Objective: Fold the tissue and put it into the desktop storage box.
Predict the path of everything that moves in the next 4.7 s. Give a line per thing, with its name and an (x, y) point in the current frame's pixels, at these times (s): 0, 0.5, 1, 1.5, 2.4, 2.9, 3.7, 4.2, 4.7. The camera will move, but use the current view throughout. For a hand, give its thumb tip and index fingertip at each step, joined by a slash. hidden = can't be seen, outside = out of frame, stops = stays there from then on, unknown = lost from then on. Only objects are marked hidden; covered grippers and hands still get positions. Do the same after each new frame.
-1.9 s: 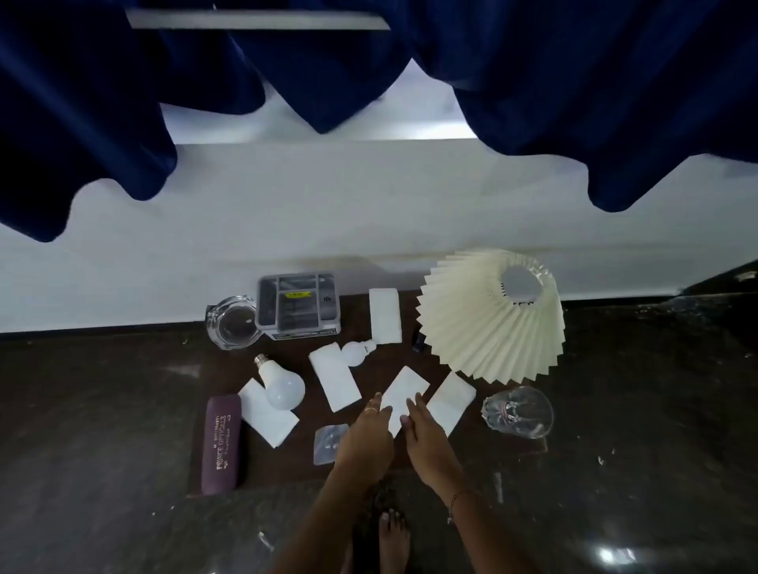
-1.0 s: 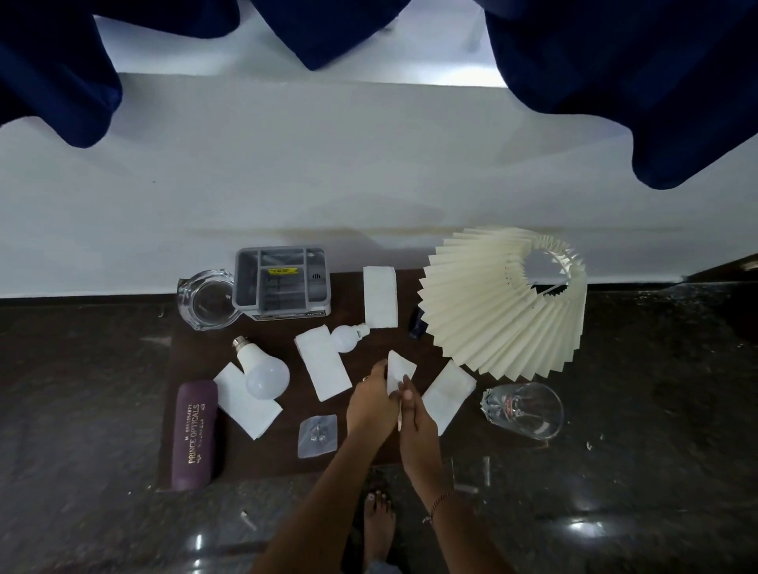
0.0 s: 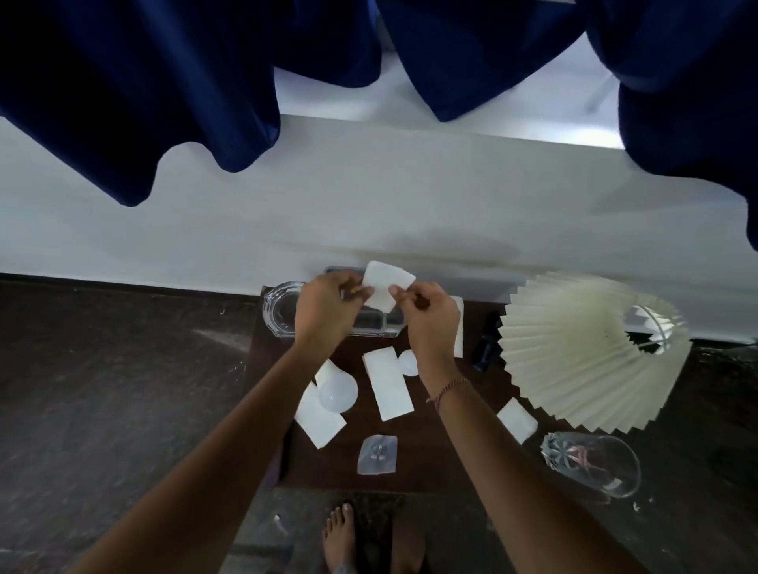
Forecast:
white folded tissue: (385, 285) (368, 268) (364, 269) stops
white folded tissue: (458, 325) (458, 325) (458, 325) (458, 325) (447, 322) (449, 321) (447, 300) (423, 293) (401, 283)
left hand: (369, 287)/(363, 280) (349, 269)/(348, 268) (349, 269)/(338, 239) (400, 318)/(409, 312) (433, 314)/(433, 318) (435, 315)/(449, 319) (442, 308)/(451, 307) (418, 295)/(413, 295) (392, 285)/(388, 280)
right hand: (395, 286)/(397, 295) (380, 264)/(382, 264) (393, 275)/(388, 256) (440, 315)/(444, 294) (474, 317)/(450, 322) (469, 317)/(448, 326) (467, 316)/(450, 308) (430, 314)/(437, 300) (430, 299)/(410, 301)

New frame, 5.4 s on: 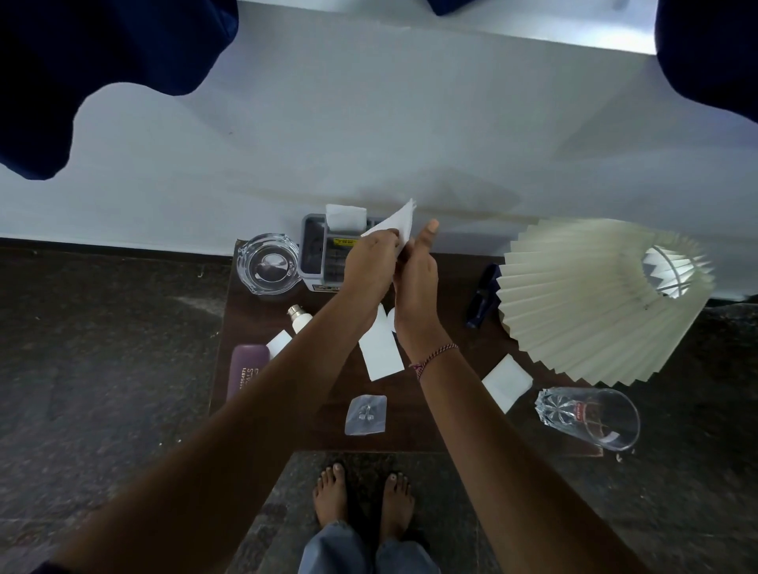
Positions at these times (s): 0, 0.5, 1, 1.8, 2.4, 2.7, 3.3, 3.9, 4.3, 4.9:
white folded tissue: (507, 382) (507, 382) (507, 382) (507, 382) (494, 389) (488, 389) (458, 386) (437, 366) (401, 338) (352, 248)

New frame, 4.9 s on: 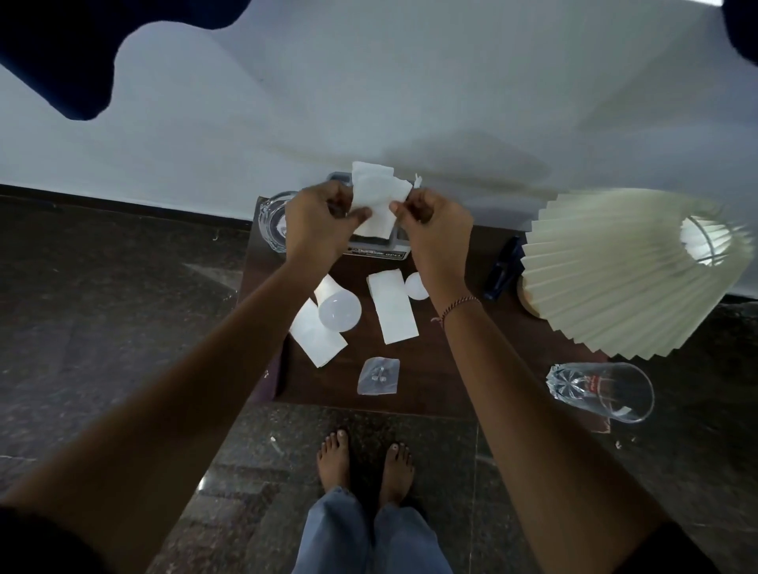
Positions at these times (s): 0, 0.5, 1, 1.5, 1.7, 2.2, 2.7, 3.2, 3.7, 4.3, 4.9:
white folded tissue: (378, 206) (367, 195) (366, 201) (371, 216) stops
white folded tissue: (392, 305) (392, 305) (392, 305) (392, 305) (392, 305) (392, 305) (388, 298) (393, 300) (387, 282) (387, 241) (370, 243)
left hand: (368, 210)/(356, 207) (357, 203)/(350, 187) (361, 214)/(355, 196) (349, 386)/(347, 358) (358, 209)/(366, 200) (393, 327)/(399, 314) (393, 324)/(398, 317) (397, 318)/(407, 321) (385, 281)/(369, 280) (378, 231)/(376, 233) (375, 230)/(364, 217)
right hand: (395, 201)/(399, 199) (384, 196)/(385, 183) (385, 204)/(387, 190) (400, 205)/(399, 190) (426, 215)/(424, 208) (422, 317)/(414, 311) (412, 321)/(408, 311) (403, 328)/(400, 313) (398, 313)/(400, 297) (401, 237)/(415, 221) (375, 244)/(408, 193)

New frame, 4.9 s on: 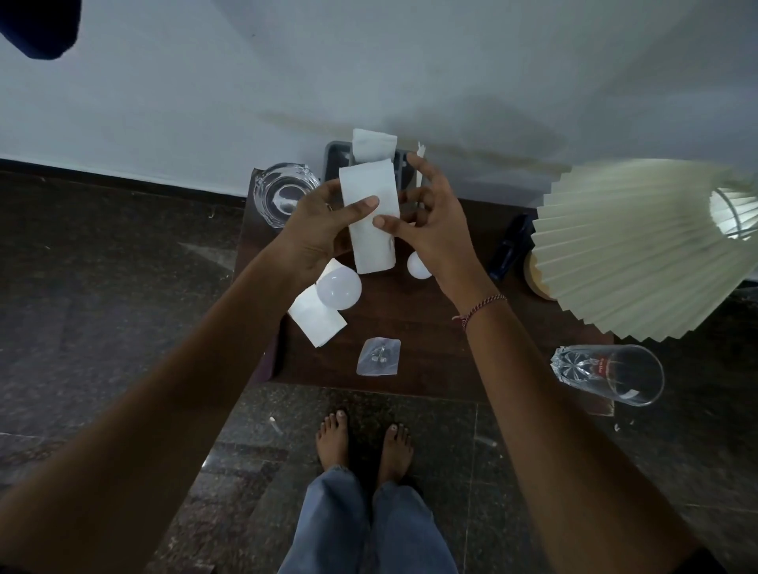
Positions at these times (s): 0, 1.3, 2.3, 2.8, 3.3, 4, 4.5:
white folded tissue: (371, 217) (364, 199) (362, 209) stops
left hand: (377, 202)/(365, 189) (354, 189)/(360, 182) (268, 241)/(282, 239) (279, 270)/(294, 272) (288, 279)/(303, 277) (299, 291)/(309, 289) (297, 279)/(307, 270)
right hand: (376, 217)/(412, 163) (387, 199)/(382, 186) (362, 289)/(356, 282) (304, 348)/(307, 334) (311, 344)/(318, 324) (316, 355)/(321, 337) (310, 365)/(303, 341)

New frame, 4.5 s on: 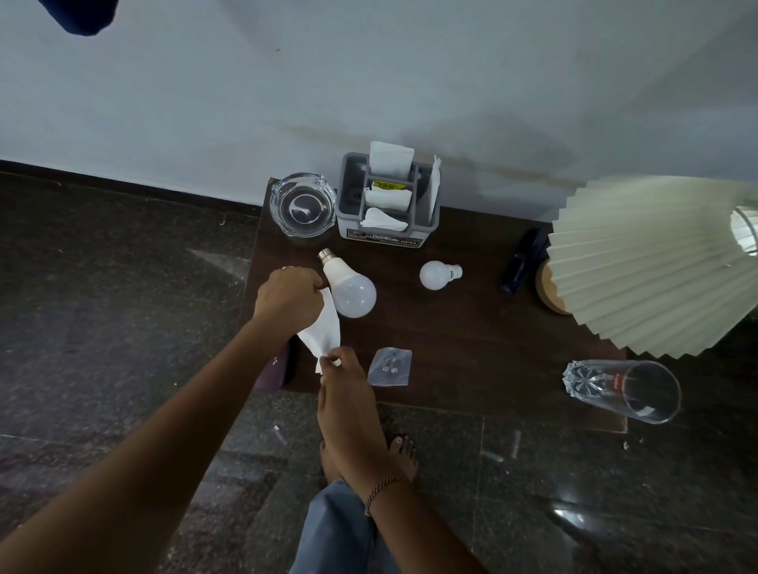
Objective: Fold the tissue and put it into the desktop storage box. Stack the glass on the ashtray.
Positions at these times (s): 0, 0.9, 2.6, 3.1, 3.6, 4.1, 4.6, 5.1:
white folded tissue: (322, 330) (320, 269) (360, 164) (353, 172) stops
left hand: (311, 287)/(321, 278) (317, 232)/(298, 219) unknown
right hand: (323, 374)/(316, 349) (344, 317)/(333, 294) (375, 88)/(359, 130) (401, 80)/(391, 136) (513, 166)/(445, 198) (598, 333)/(538, 348) (641, 445)/(609, 439) (667, 404)/(641, 408)

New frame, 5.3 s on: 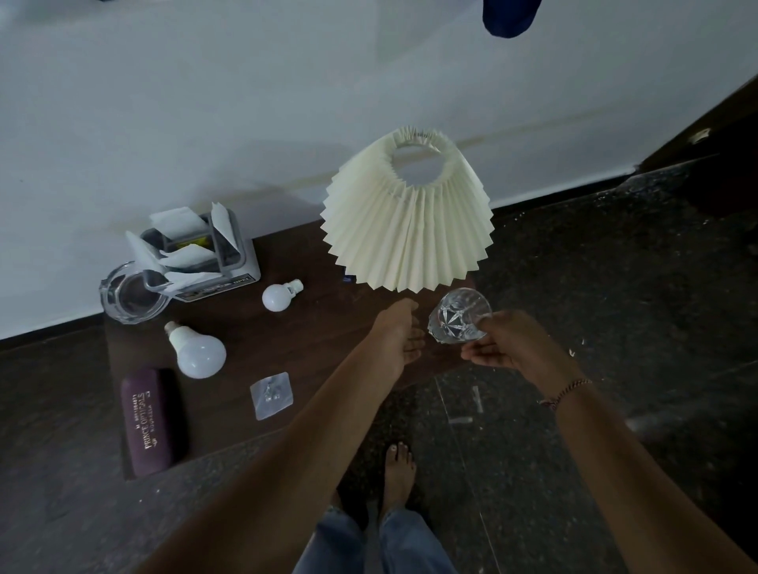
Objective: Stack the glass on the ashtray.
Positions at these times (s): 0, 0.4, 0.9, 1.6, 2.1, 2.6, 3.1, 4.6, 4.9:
clear drinking glass: (459, 316) (456, 319) (404, 346) (228, 353) (56, 299) (61, 284) (77, 282) (66, 284) (59, 280)
left hand: (418, 308)/(425, 324) (422, 315)/(420, 325) (381, 328)/(373, 349) (216, 349)/(205, 377) (37, 293)/(39, 322) (49, 298)/(48, 314) (67, 282)/(62, 306) (45, 276)/(57, 288) (87, 292)/(98, 295)
right hand: (474, 324)/(470, 326) (475, 324)/(473, 321) (420, 333)/(422, 333) (220, 318)/(235, 314) (48, 279)/(81, 275) (84, 277)/(99, 266) (106, 270)/(118, 272) (89, 266)/(94, 275) (109, 273)/(129, 272)

